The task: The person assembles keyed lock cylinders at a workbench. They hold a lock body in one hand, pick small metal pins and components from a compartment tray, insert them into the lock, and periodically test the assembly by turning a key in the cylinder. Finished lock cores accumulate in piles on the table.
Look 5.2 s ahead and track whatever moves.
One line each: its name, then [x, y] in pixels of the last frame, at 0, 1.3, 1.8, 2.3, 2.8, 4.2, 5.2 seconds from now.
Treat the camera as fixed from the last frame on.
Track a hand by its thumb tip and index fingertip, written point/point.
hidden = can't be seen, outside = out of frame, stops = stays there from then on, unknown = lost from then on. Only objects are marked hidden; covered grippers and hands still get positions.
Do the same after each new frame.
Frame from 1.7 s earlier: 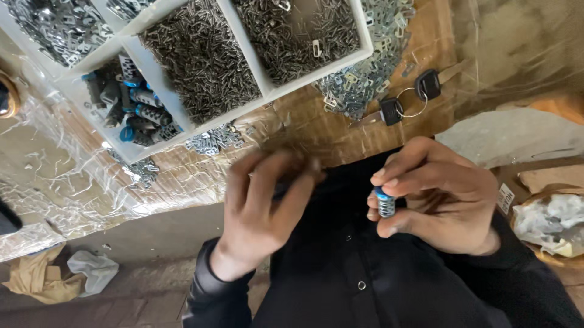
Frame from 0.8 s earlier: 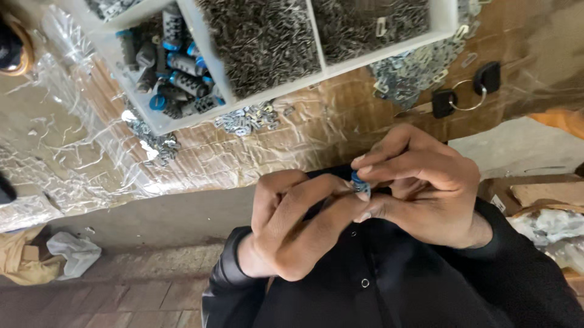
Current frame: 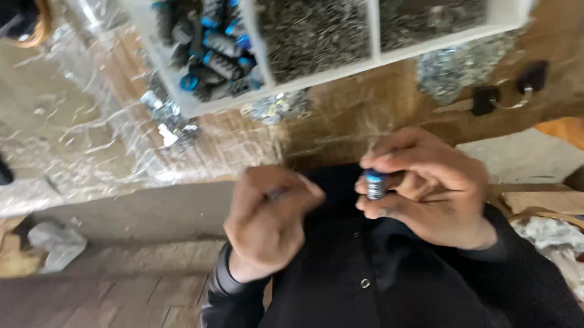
grey lock cylinder with blue cap: [375, 184] [379, 202] [376, 189] [538, 152] [560, 139] hidden hidden
left hand: [309, 188]/[314, 190] [317, 153]/[328, 147] [374, 195]/[375, 193] [453, 149]/[472, 123] [460, 109]/[486, 75] [320, 50]/[272, 46] [309, 2]/outside
right hand: [372, 203]/[379, 159] [378, 220]/[380, 180] [381, 209]/[379, 172] [541, 163]/[561, 139] [562, 142]/[538, 130] [331, 23]/outside outside

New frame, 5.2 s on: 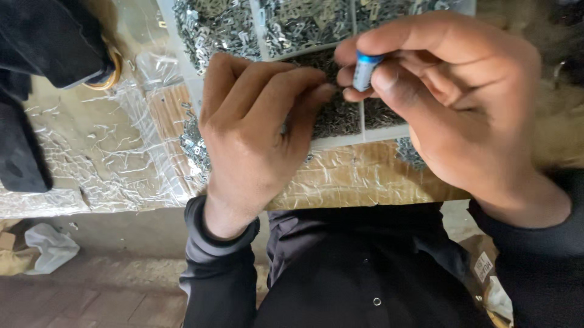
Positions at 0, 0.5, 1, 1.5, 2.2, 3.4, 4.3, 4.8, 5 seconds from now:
grey lock cylinder with blue cap: [365, 71] [371, 79] [370, 92] [358, 107] [354, 111] [354, 106] [377, 78] [364, 94] [361, 97]
left hand: [317, 92]/[306, 89] [331, 103]/[322, 88] [345, 109]/[331, 94] [330, 122]/[317, 101] [326, 122]/[303, 113] [331, 114]/[303, 112] [350, 85]/[331, 77] [346, 118]/[333, 106] [347, 114]/[333, 105]
right hand: [377, 82]/[370, 44] [368, 104]/[378, 48] [370, 111]/[387, 58] [366, 121]/[377, 82] [363, 129]/[367, 99] [372, 121]/[368, 93] [378, 112]/[389, 57] [378, 124]/[383, 72] [375, 119]/[378, 73]

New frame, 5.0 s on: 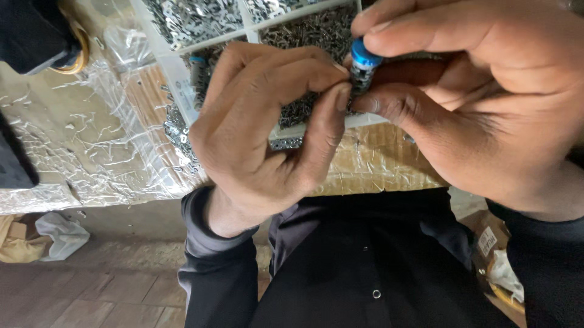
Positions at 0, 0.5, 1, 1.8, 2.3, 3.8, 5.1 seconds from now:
grey lock cylinder with blue cap: [363, 67] [363, 72] [368, 83] [364, 62] [366, 78] [375, 56] [335, 101]
left hand: [346, 87]/[330, 77] [326, 82]/[297, 59] [333, 85]/[286, 71] [322, 65]/[296, 35] [333, 97]/[287, 69] [336, 54]/[323, 48] [331, 52]/[319, 35]
right hand: [379, 92]/[383, 35] [370, 87]/[387, 31] [370, 107]/[398, 55] [374, 90]/[389, 31] [371, 100]/[384, 56] [381, 89]/[392, 26] [352, 132]/[356, 53]

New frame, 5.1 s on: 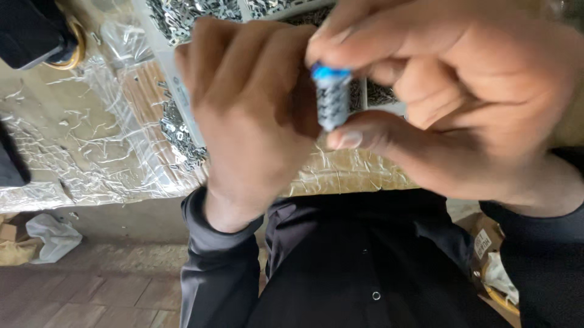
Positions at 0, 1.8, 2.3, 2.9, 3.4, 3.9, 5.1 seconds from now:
grey lock cylinder with blue cap: [332, 97] [435, 227] [409, 223] [437, 216] outside [468, 219] [323, 232]
pair of black-headed keys on a ring: hidden hidden hidden [432, 202] [514, 146] [485, 143] [485, 143]
right hand: [348, 128]/[354, 47] [429, 240]/[456, 222] [406, 240]/[422, 225] [428, 229]/[450, 214] [534, 202]/outside [456, 240]/[483, 211] [324, 255]/[320, 225]

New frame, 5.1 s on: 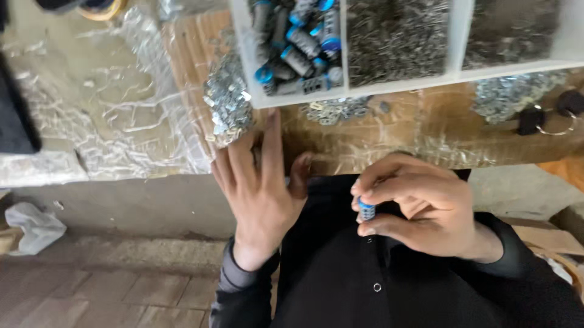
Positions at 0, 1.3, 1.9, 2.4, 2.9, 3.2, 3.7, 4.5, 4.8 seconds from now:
grey lock cylinder with blue cap: [366, 210] [399, 206] [370, 207] [426, 210] [408, 204] [414, 230] [485, 208] [428, 199] [430, 208]
left hand: [304, 158]/[270, 120] [379, 206]/[396, 207] [357, 208]/[370, 208] [381, 176]/[363, 146] [391, 206]/[402, 203] [407, 223]/[423, 193] [424, 162]/[423, 132] [405, 208]/[411, 204] [419, 206]/[429, 207]
right hand: [365, 234]/[365, 202] [405, 220]/[403, 193] [370, 226]/[370, 194] [425, 225]/[428, 192] [413, 220]/[412, 187] [420, 242]/[419, 214] [476, 222]/[486, 188] [428, 215]/[433, 183] [436, 219]/[435, 189]

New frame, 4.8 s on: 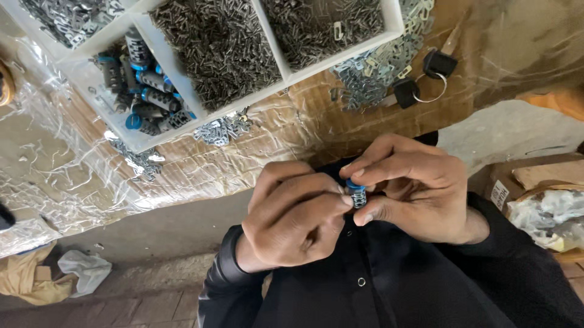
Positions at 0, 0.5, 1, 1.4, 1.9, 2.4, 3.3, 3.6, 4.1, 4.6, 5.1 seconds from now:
grey lock cylinder with blue cap: [358, 194] [313, 211] [343, 208] [340, 198] [339, 197] [335, 194] [312, 204] [293, 215] [289, 205] [299, 234] [331, 199]
left hand: [343, 196]/[341, 198] [308, 225]/[304, 216] [285, 170]/[258, 138] [289, 182]/[279, 176] [331, 197]/[319, 199] [311, 179]/[289, 163] [306, 214]/[302, 218] [285, 230]/[274, 228] [279, 217]/[266, 219] [293, 246]/[286, 219] [281, 162]/[276, 148]
right hand: [367, 204]/[358, 174] [329, 225]/[312, 198] [349, 218]/[340, 184] [346, 215]/[337, 180] [346, 207]/[340, 177] [340, 209]/[333, 178] [325, 216]/[309, 187] [305, 234]/[287, 202] [300, 220]/[282, 185] [315, 249]/[289, 217] [339, 223]/[327, 178]

